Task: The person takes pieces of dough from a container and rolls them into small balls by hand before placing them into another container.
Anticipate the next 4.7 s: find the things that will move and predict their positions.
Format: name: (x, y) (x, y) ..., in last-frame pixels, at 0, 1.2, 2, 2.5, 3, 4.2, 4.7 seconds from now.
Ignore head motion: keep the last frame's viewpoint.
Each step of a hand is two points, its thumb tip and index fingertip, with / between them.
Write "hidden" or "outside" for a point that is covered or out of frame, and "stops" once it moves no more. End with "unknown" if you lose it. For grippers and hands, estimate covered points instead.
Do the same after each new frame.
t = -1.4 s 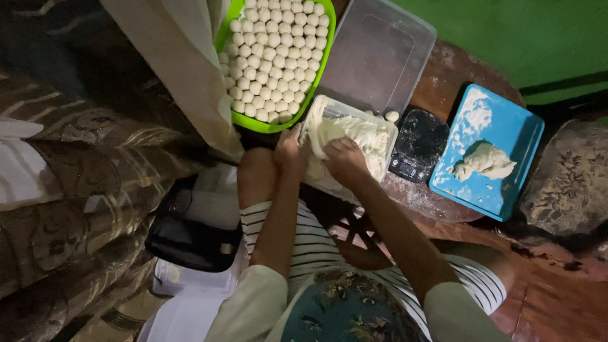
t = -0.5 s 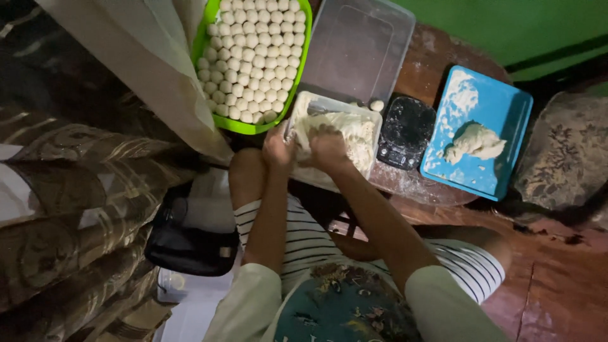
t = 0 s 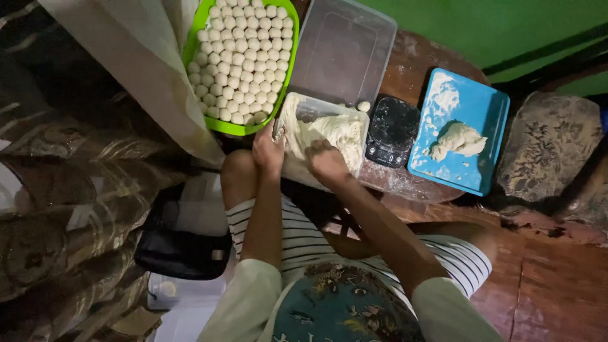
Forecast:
large mass of pale dough: (329, 136) (326, 139) (324, 145) (324, 152) (330, 157) (320, 146) (321, 145)
clear plastic dough tub: (321, 142) (320, 143) (319, 147) (312, 152) (310, 152) (319, 148) (320, 144)
right hand: (309, 157)/(313, 151) (299, 179)/(320, 148) (313, 177)/(322, 160) (311, 190)/(317, 192) (327, 189)/(330, 186) (305, 167)/(297, 153) (319, 172)/(325, 175)

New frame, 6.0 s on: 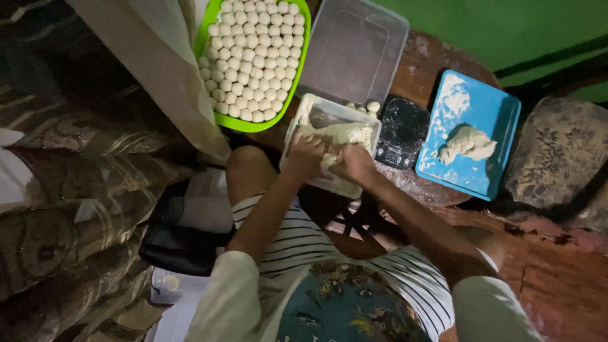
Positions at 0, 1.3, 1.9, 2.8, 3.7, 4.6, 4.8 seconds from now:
left hand: (331, 156)/(323, 153) (329, 157)/(317, 126) (325, 172)/(313, 129) (320, 173)/(315, 132) (313, 145)/(311, 132) (325, 156)/(312, 133) (323, 154)/(314, 133)
right hand: (330, 170)/(337, 165) (320, 175)/(335, 164) (329, 166)/(329, 147) (323, 169)/(328, 152) (330, 180)/(330, 168) (326, 176)/(340, 138) (329, 166)/(329, 152)

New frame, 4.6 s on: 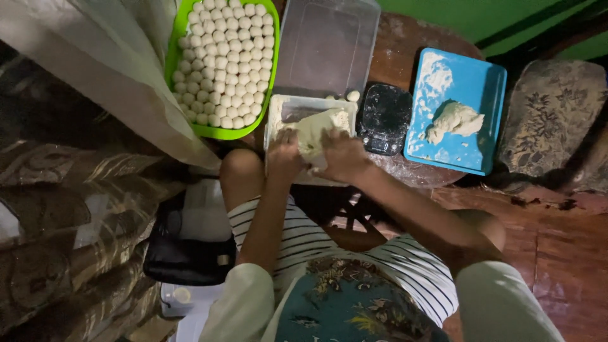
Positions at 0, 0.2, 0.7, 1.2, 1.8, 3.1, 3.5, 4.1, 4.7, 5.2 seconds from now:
large mass of pale dough: (315, 133) (315, 132) (317, 133) (319, 139) (319, 134) (321, 142) (323, 140) (320, 138) (322, 140) (318, 146)
fist-sized chunk of dough: hidden hidden hidden (327, 180) (330, 175) (473, 113) (486, 116) (463, 115) (463, 120) (463, 120)
left hand: (310, 155)/(294, 133) (308, 153)/(295, 133) (303, 159)/(293, 133) (298, 140)/(294, 132) (302, 143)/(294, 132) (304, 162)/(295, 128) (312, 163)/(298, 127) (309, 160)/(297, 127) (313, 167)/(295, 127) (311, 178)/(297, 136)
right hand: (312, 174)/(322, 135) (317, 163)/(315, 149) (313, 172)/(323, 164) (305, 169)/(318, 157) (333, 167)/(331, 163) (471, 116)/(485, 101) (481, 104)/(503, 92) (446, 135)/(465, 116) (321, 187)/(328, 154) (311, 192)/(321, 161)

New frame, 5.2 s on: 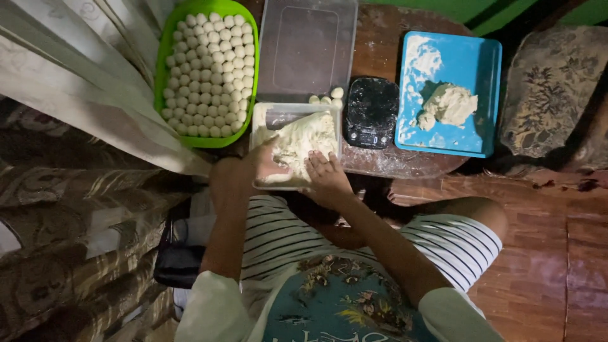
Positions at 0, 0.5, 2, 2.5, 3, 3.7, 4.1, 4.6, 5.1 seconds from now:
large mass of pale dough: (299, 145) (302, 145) (299, 144) (295, 145) (290, 145) (299, 144) (299, 140) (291, 140) (285, 144)
left hand: (293, 178)/(279, 138) (283, 172)/(287, 132) (306, 158)/(287, 125) (313, 160)/(287, 129) (301, 142)/(276, 123) (300, 151)/(280, 116) (308, 148)/(306, 142) (318, 161)/(321, 137) (310, 186)/(310, 148)
right hand: (297, 191)/(304, 160) (297, 187)/(304, 159) (312, 133)/(319, 123) (304, 132)/(314, 128) (305, 147)/(315, 140) (309, 180)/(314, 146) (316, 165)/(331, 137) (329, 154)/(340, 131) (312, 133)/(316, 117)

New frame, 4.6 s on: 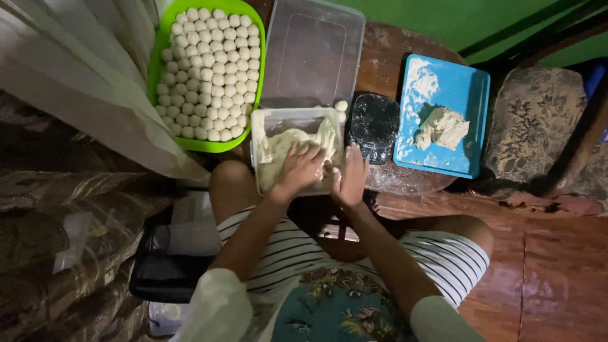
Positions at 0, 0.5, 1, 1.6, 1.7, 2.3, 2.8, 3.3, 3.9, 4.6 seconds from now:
left hand: (323, 175)/(329, 151) (314, 200)/(318, 162) (314, 186)/(317, 164) (321, 183)/(317, 167) (319, 186)/(313, 161) (313, 176)/(315, 158) (308, 171)/(312, 144) (317, 180)/(304, 140) (314, 205)/(308, 165) (288, 168)/(283, 149)
right hand: (334, 168)/(346, 146) (321, 146)/(325, 131) (317, 142)/(325, 146) (314, 190)/(322, 161) (315, 189)/(323, 161) (353, 154)/(349, 135) (328, 174)/(321, 140) (311, 207)/(320, 170) (317, 134)/(320, 126) (296, 180)/(298, 154)

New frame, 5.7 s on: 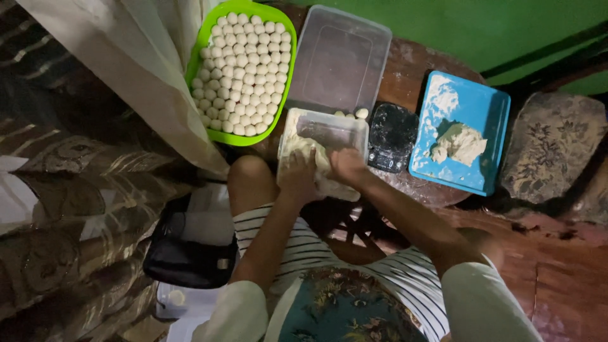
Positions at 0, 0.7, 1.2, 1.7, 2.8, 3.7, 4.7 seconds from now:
large mass of pale dough: (313, 160) (323, 167) (327, 166) (324, 163) (317, 172) (315, 163) (308, 167)
left hand: (319, 184)/(314, 148) (322, 189)/(316, 147) (320, 188)/(317, 152) (322, 188)/(317, 151) (320, 191)/(315, 150) (336, 197)/(308, 152) (338, 176)/(315, 153)
right hand: (328, 166)/(340, 167) (360, 186)/(364, 191) (377, 180)/(380, 177) (341, 198)/(348, 162) (332, 183)/(336, 162) (311, 170)/(320, 161) (352, 168)/(362, 154)

